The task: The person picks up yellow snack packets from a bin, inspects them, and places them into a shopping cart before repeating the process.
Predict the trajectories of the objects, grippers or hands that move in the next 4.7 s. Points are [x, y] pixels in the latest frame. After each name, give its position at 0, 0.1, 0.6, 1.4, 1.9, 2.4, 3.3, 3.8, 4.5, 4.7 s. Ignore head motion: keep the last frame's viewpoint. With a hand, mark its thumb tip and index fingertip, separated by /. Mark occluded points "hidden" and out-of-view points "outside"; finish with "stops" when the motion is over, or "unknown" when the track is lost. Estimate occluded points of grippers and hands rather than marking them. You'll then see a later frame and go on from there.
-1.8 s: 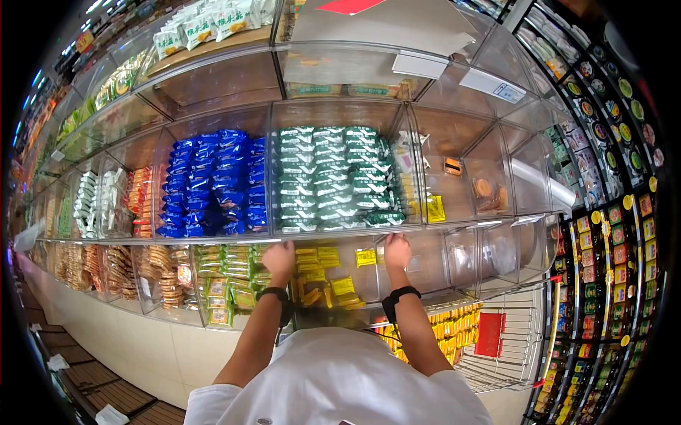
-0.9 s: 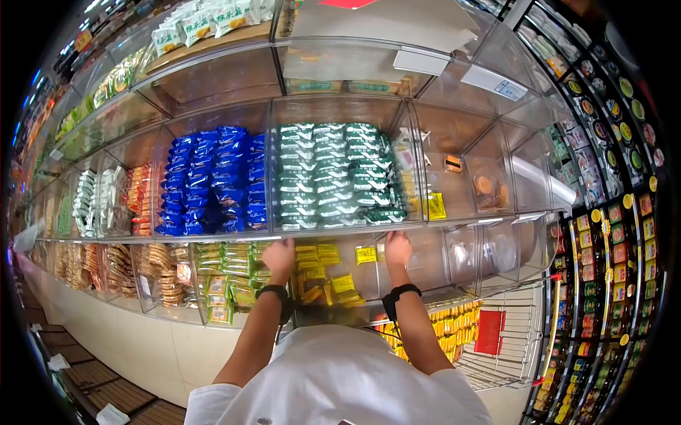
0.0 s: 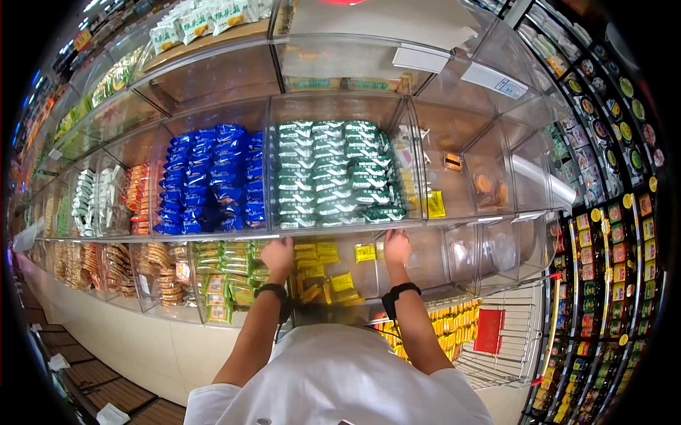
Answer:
bunch of yellow snack packets: [346, 289] [346, 289] [346, 289] [344, 285] [354, 285] [371, 276] [355, 275] [362, 277] [353, 282] [348, 270]
left hand: [288, 235]/[281, 245] [290, 234]/[282, 244] [290, 237]/[280, 248] [289, 239]/[279, 246] [291, 236]/[283, 247] [379, 311]/[356, 258] [359, 297]/[341, 274] [359, 302]/[345, 275] [342, 299]/[348, 280] [344, 296]/[344, 272]
right hand: [391, 229]/[396, 233] [391, 229]/[396, 232] [378, 245]/[381, 238] [352, 284]/[347, 272] [352, 298]/[353, 282] [364, 282]/[369, 261] [374, 286]/[377, 266] [393, 278]/[386, 270] [370, 300]/[382, 264] [383, 282]/[399, 265]

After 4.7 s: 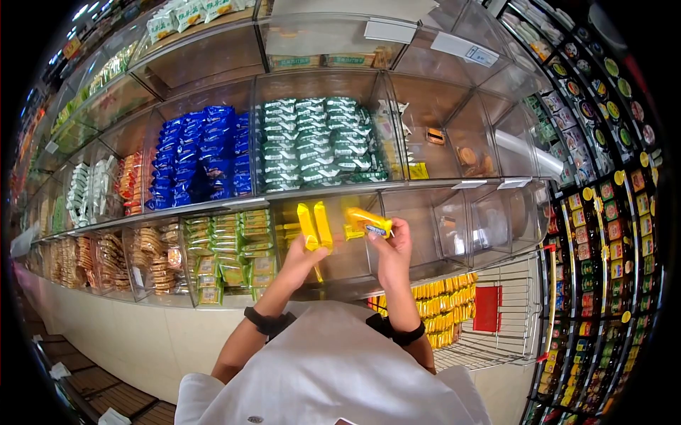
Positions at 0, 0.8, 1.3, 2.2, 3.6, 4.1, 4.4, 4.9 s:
bunch of yellow snack packets: [332, 226] [331, 229] [333, 230] [334, 236] [341, 235] stops
left hand: [329, 253]/[328, 231] [337, 250]/[317, 227] [338, 250]/[316, 227] [338, 254]/[321, 228] stops
right hand: [368, 236]/[382, 219] [360, 237]/[358, 225] [360, 237]/[358, 213] [356, 235]/[362, 222] stops

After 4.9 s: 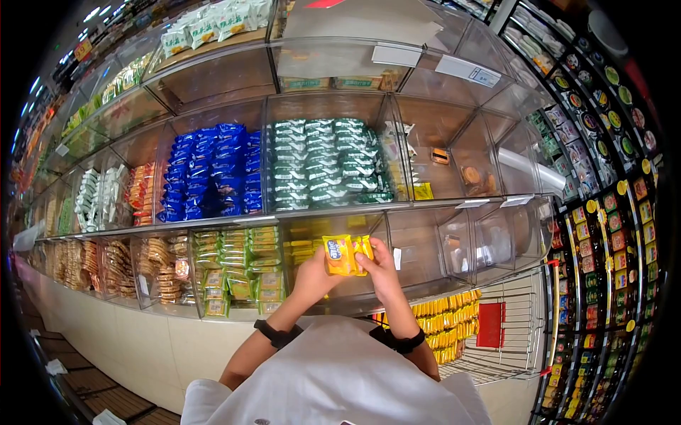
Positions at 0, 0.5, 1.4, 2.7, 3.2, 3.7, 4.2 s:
bunch of yellow snack packets: [347, 255] [347, 255] [349, 255] [340, 262] [384, 247] [395, 256] [409, 267]
small bunch of yellow snack packets: hidden hidden hidden hidden [316, 289] [314, 285] [328, 282]
left hand: [347, 275]/[331, 252] [349, 272]/[331, 253] [349, 276]/[333, 250] [345, 277]/[349, 267] [317, 295]/[315, 293] [322, 283]/[322, 281] [332, 295]/[335, 290]
right hand: [358, 255]/[364, 240] [360, 254]/[363, 240] [361, 253]/[366, 238] [346, 276]/[351, 247] [381, 254]/[397, 236] [392, 263]/[408, 247] [406, 272]/[424, 260]

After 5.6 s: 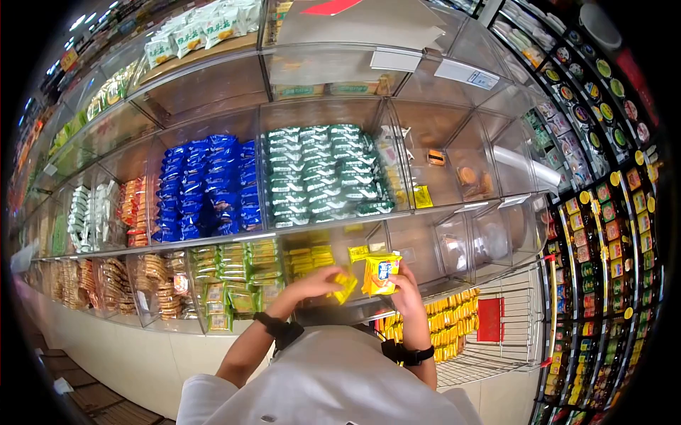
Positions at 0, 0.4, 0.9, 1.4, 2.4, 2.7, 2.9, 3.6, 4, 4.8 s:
bunch of yellow snack packets: [381, 274] [370, 280] [370, 279] [363, 290] [391, 273] [383, 273] [381, 272] [385, 296] [374, 263] [377, 251]
small bunch of yellow snack packets: [344, 285] [339, 267] [342, 252] [343, 260] [348, 273] [349, 276] [348, 275] [355, 294] [356, 291] [347, 274]
left hand: [341, 290]/[346, 278] [337, 280]/[338, 254] [342, 275]/[338, 250] [337, 277]/[335, 251] [340, 269]/[342, 265] [342, 270]/[343, 269] [339, 267]/[342, 268] [337, 266]/[350, 279] [343, 271]/[353, 278] [325, 259]/[335, 267]
right hand: [389, 277]/[389, 258] [380, 286]/[373, 260] [379, 286]/[377, 259] [372, 296]/[368, 264] [405, 273]/[396, 261] [396, 274]/[390, 255] [391, 277]/[388, 255] [399, 301]/[383, 270] [385, 265]/[377, 244] [390, 255]/[388, 240]

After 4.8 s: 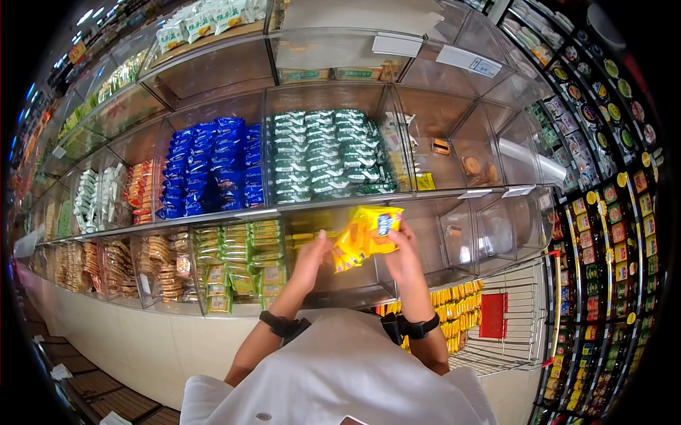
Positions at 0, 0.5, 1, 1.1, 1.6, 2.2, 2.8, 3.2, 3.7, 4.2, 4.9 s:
bunch of yellow snack packets: [377, 228] [405, 227] [386, 230] [385, 231] [378, 235] [381, 230] [382, 233] [391, 239] [365, 266] [365, 239] [358, 241]
small bunch of yellow snack packets: [347, 253] [338, 244] [336, 246] [337, 247] [340, 247] [336, 234] [331, 235] [335, 243] [338, 252] [334, 234] [319, 229]
left hand: [325, 236]/[335, 246] [333, 249]/[328, 238] [337, 248]/[322, 234] [337, 247]/[326, 236] [333, 245]/[331, 230] [333, 246]/[328, 229] [324, 237]/[325, 228] [327, 238]/[325, 230] [339, 259]/[339, 246] [337, 254]/[334, 235] [324, 241]/[315, 228]
right hand: [389, 232]/[388, 217] [428, 227]/[413, 216] [405, 231]/[392, 222] [402, 230]/[391, 222] [392, 234]/[384, 224] [395, 232]/[387, 221] [397, 234]/[390, 222] [406, 238]/[401, 222] [377, 258]/[368, 239] [378, 238]/[374, 225] [369, 240]/[362, 229]

